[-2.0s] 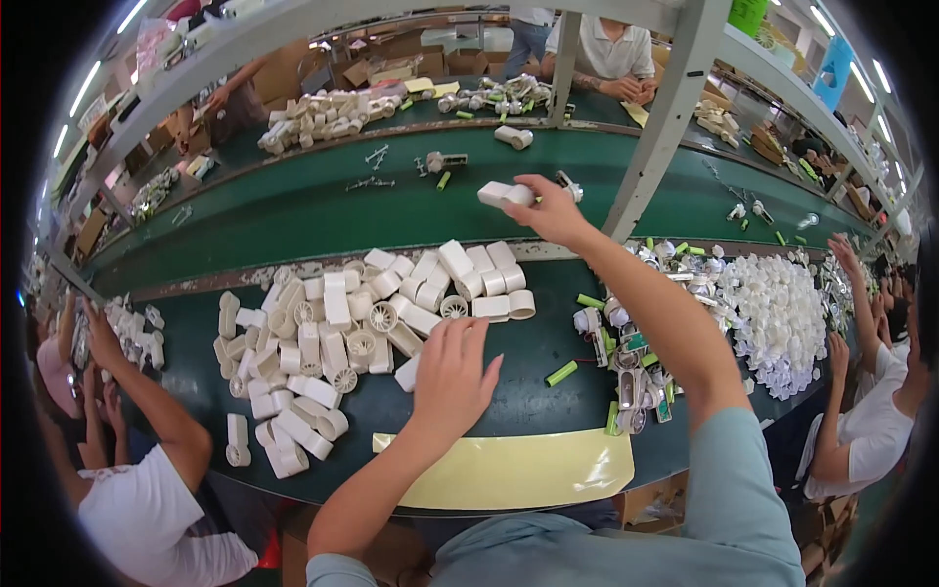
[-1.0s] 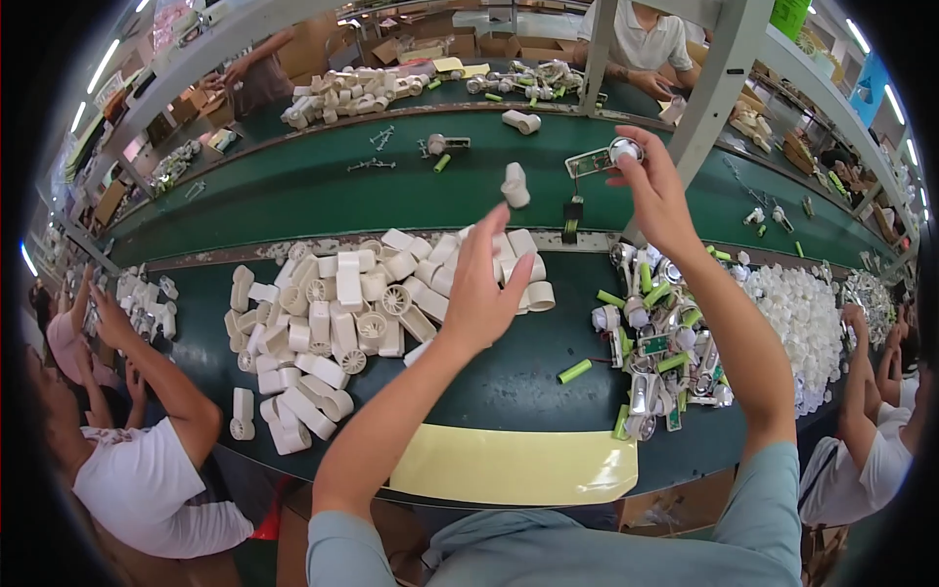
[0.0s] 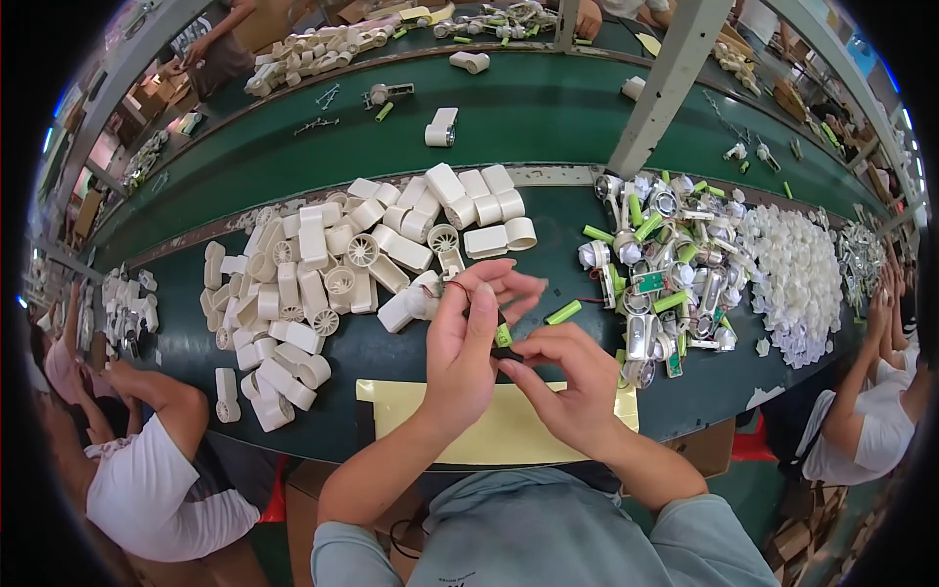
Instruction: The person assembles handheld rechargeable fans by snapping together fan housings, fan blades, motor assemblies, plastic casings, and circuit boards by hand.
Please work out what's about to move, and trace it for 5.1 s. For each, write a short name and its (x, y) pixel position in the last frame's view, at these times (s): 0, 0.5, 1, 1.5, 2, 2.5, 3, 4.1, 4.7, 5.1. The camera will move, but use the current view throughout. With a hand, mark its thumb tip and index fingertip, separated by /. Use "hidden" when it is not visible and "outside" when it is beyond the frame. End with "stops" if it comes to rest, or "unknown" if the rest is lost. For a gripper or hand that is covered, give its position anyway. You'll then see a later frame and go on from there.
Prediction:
silver fan motor assembly with battery: (443, 288) (463, 317) (534, 426) (586, 368) (662, 314) (631, 330) (600, 327) (598, 347) (589, 365) (586, 373)
white plastic fan housing: (499, 238) (499, 238) (499, 238) (499, 238) (516, 235) (539, 284) (509, 369) (494, 364) (505, 382) (510, 387)
small black foam pad: (506, 354) (686, 129) hidden hidden hidden hidden hidden hidden hidden hidden
left hand: (484, 289)/(510, 265) (504, 330)/(524, 299) (564, 437)/(561, 410) (540, 354)/(550, 313) (523, 256)/(518, 226) (534, 266)/(555, 276) (513, 388)/(524, 337) (500, 392)/(491, 323) (486, 395)/(504, 344) (499, 405)/(514, 350)
right hand: (509, 369)/(521, 345) (697, 136)/(697, 130) (692, 136)/(716, 122) (597, 394)/(573, 362) (679, 339)/(689, 292) (673, 361)/(663, 296) (615, 355)/(615, 301) (605, 378)/(609, 318) (604, 393)/(598, 331) (607, 393)/(597, 333)

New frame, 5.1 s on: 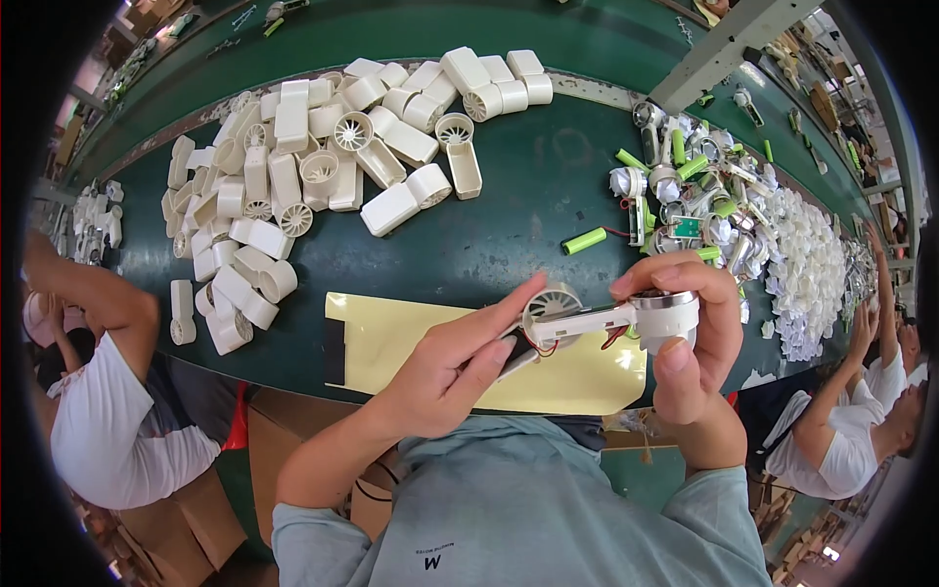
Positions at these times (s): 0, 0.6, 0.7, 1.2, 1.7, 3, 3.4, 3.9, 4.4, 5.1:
silver fan motor assembly with battery: (619, 318) (573, 329) (549, 330) (519, 346) (519, 340) (528, 338) (560, 335) (556, 339) (565, 320) (530, 325)
white plastic fan housing: (537, 326) (539, 360) (526, 364) (523, 368) (508, 356) (530, 355) (565, 349) (563, 355) (568, 341) (530, 341)
left hand: (506, 344)/(533, 277) (520, 359)/(545, 346) (519, 359)/(542, 349) (519, 387)/(530, 339) (515, 370)/(521, 313) (497, 308)/(530, 364) (549, 367)/(538, 311) (545, 370)/(538, 322) (555, 357)/(546, 296) (475, 331)/(501, 323)
right hand: (661, 352)/(660, 273) (625, 365)/(601, 315) (603, 371)/(588, 329) (572, 369)/(552, 343) (572, 357)/(533, 326) (560, 350)/(536, 304) (622, 297)/(582, 297) (621, 300)/(576, 306) (632, 299)/(595, 295) (607, 303)/(544, 267)

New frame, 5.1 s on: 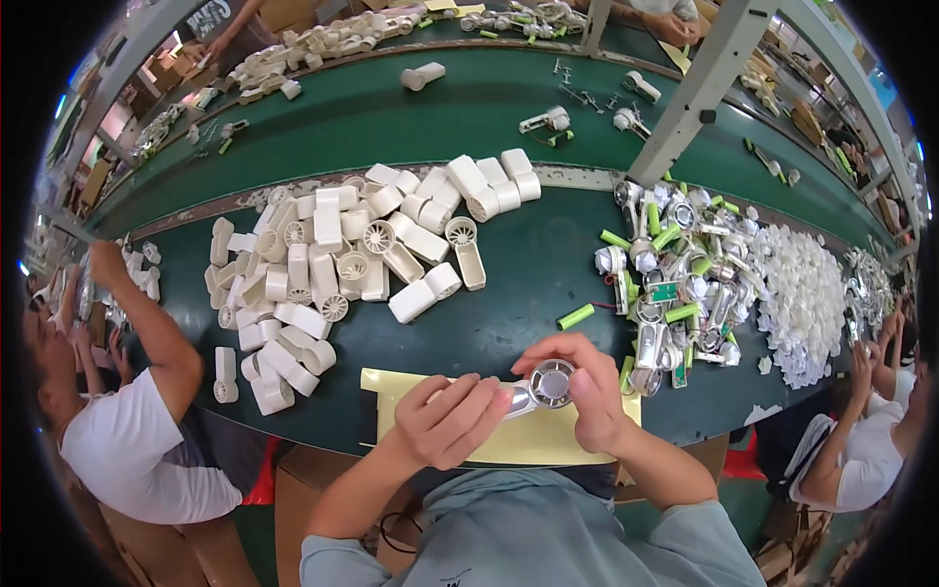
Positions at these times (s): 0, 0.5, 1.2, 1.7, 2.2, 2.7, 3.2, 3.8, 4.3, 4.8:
silver fan motor assembly with battery: (531, 390) (537, 401) (540, 393) (522, 379) (516, 381) (516, 382) (505, 373) hidden outside outside
white plastic fan housing: (528, 401) (534, 410) (535, 402) (522, 386) (516, 387) (516, 389) (505, 379) hidden outside outside
left hand: (490, 397)/(508, 390) (494, 404)/(509, 401) (546, 427)/(548, 401) (528, 401)/(538, 397) (527, 407)/(536, 390) (526, 399)/(534, 397) (541, 433)/(537, 384) (547, 420)/(549, 399) (540, 430)/(546, 409) (551, 420)/(555, 400)
right hand: (585, 368)/(541, 345) (574, 377)/(537, 378) (562, 372)/(534, 343) (554, 346)/(522, 330) (547, 345)/(515, 333) unknown

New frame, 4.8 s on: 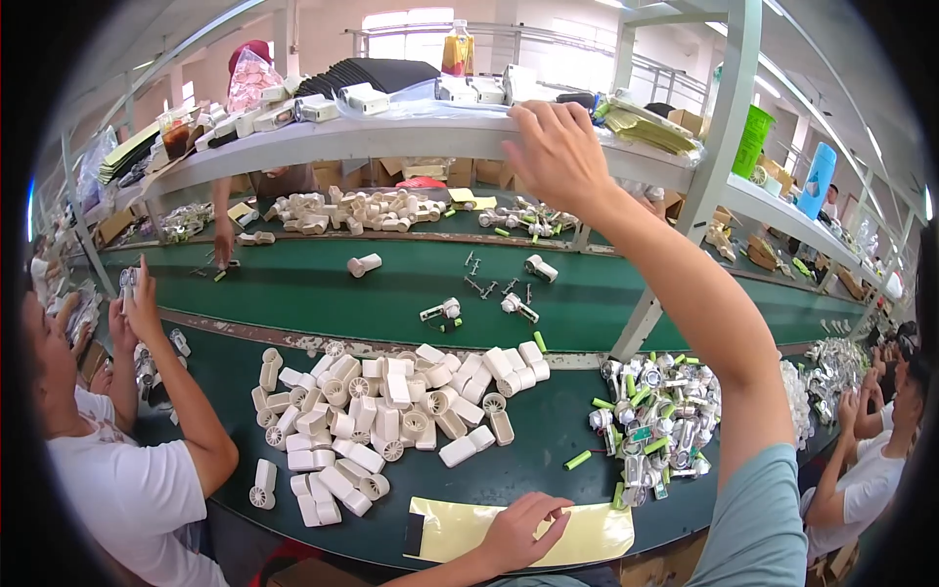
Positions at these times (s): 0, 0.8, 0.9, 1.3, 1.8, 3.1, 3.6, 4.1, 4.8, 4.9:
silver fan motor assembly with battery: (519, 307) (501, 305) (495, 303) (588, 285) (615, 474) (568, 507) (608, 482) (604, 484) (500, 449) (419, 431)
white plastic fan housing: (502, 371) (502, 371) (502, 371) (502, 371) (486, 370) (511, 531) (546, 509) (548, 517) (485, 506) (463, 478)
left hand: (567, 517)/(570, 503) (533, 517)/(536, 503) (528, 512)/(529, 497) (505, 409)/(500, 381) (479, 380)/(491, 369) (498, 514)/(534, 504) (526, 493)/(553, 479) (560, 531)/(564, 493) (479, 509)/(489, 501) (460, 479)/(470, 464)
right hand: (518, 139)/(519, 111) (507, 316)/(516, 302) (506, 314)/(512, 310) (592, 304)/(580, 289) (621, 485)/(610, 461) (562, 508)/(580, 473) (601, 475)/(612, 444) (588, 477)/(609, 447) (545, 481)/(562, 440) (502, 518)/(497, 504)

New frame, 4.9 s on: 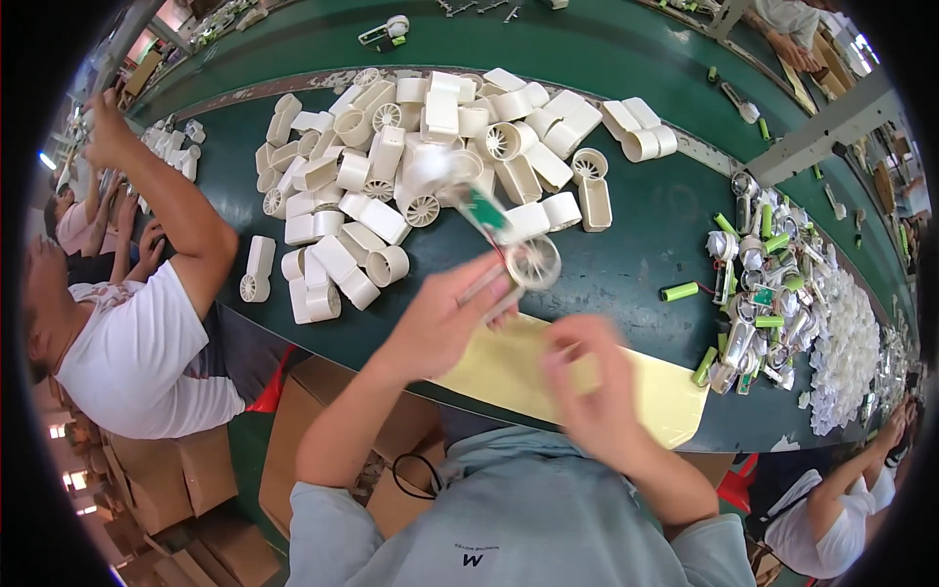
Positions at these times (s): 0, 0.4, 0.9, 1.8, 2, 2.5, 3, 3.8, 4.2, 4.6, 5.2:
silver fan motor assembly with battery: (462, 191) (446, 235) (463, 231) (584, 296) (581, 300) (587, 304) (588, 307) (594, 310) (611, 316) (633, 328) (628, 345)
white plastic fan housing: (514, 276) (502, 260) (514, 268) (614, 341) (609, 342) (595, 361) (599, 363) (599, 364) (626, 360) (625, 391) (618, 369)
small black foam pad: hidden hidden (425, 342) (651, 391) (655, 382) (644, 366) (623, 376) (620, 364) (625, 356) (626, 385) hidden
left hand: (507, 279)/(529, 255) (497, 260)/(517, 258) (511, 271)/(523, 270) (588, 351)/(616, 311) (585, 357)/(611, 319) (579, 383)/(616, 341) (580, 387)/(619, 344) (594, 381)/(627, 349) (598, 365)/(632, 339) (608, 383)/(639, 356) (622, 380)/(614, 350)
right hand: (554, 357)/(553, 334) (439, 357)/(454, 320) (410, 401)/(399, 382) (616, 421)/(632, 392) (612, 412)/(636, 372) (631, 391)/(629, 365) (630, 388)/(622, 387) (648, 391)/(618, 376) (687, 310)/(678, 266) (657, 341)/(640, 303) (652, 358)/(652, 322)

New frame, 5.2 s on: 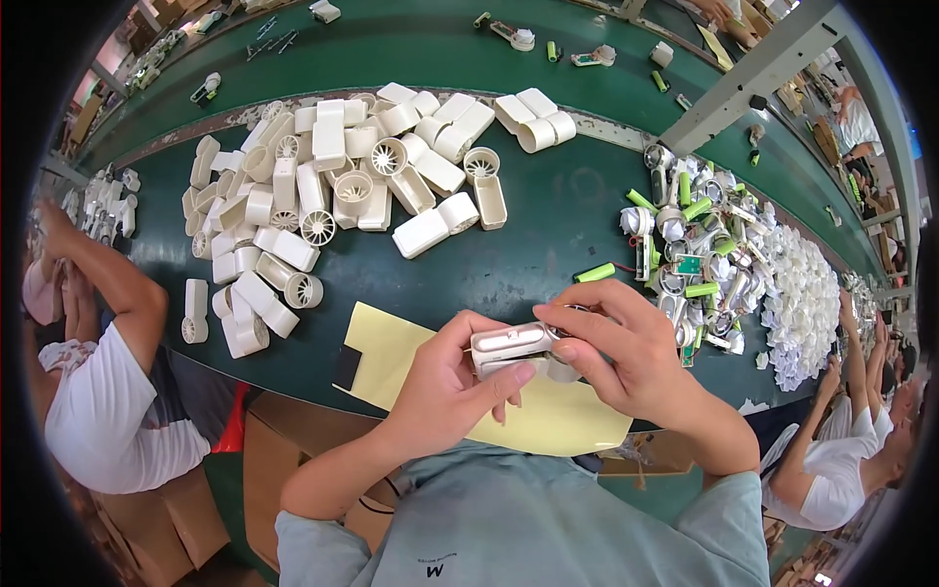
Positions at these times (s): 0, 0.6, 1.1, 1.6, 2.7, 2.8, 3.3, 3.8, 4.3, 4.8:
silver fan motor assembly with battery: (531, 340) (530, 338) (542, 367) (533, 373) (560, 351) (560, 364) (553, 354) (553, 351) (623, 79) (645, 107)
white plastic fan housing: (528, 365) (515, 357) (531, 351) (529, 364) (554, 367) (555, 377) (546, 368) (549, 363) (619, 82) (641, 109)
white plastic fan housing: (436, 225) (436, 225) (436, 225) (436, 225) (436, 225) (436, 225) (436, 225) (436, 225) (443, 213) (452, 288)
left hand: (531, 376)/(522, 347) (519, 373)/(513, 319) (553, 401)/(539, 315) (548, 386)/(539, 339) (528, 370)/(555, 342) (539, 379)/(559, 345) (556, 394)/(549, 329) (565, 386)/(554, 334) (470, 248)/(455, 196) (472, 307)/(454, 273)
right hand: (556, 350)/(549, 315) (556, 360)/(539, 315) (569, 293)/(554, 308) (579, 301)/(554, 326) (599, 366)/(592, 339) (609, 392)/(607, 334) (606, 330)/(573, 324) (600, 315)/(572, 324) (634, 76)/(652, 74) (581, 74)/(590, 50)

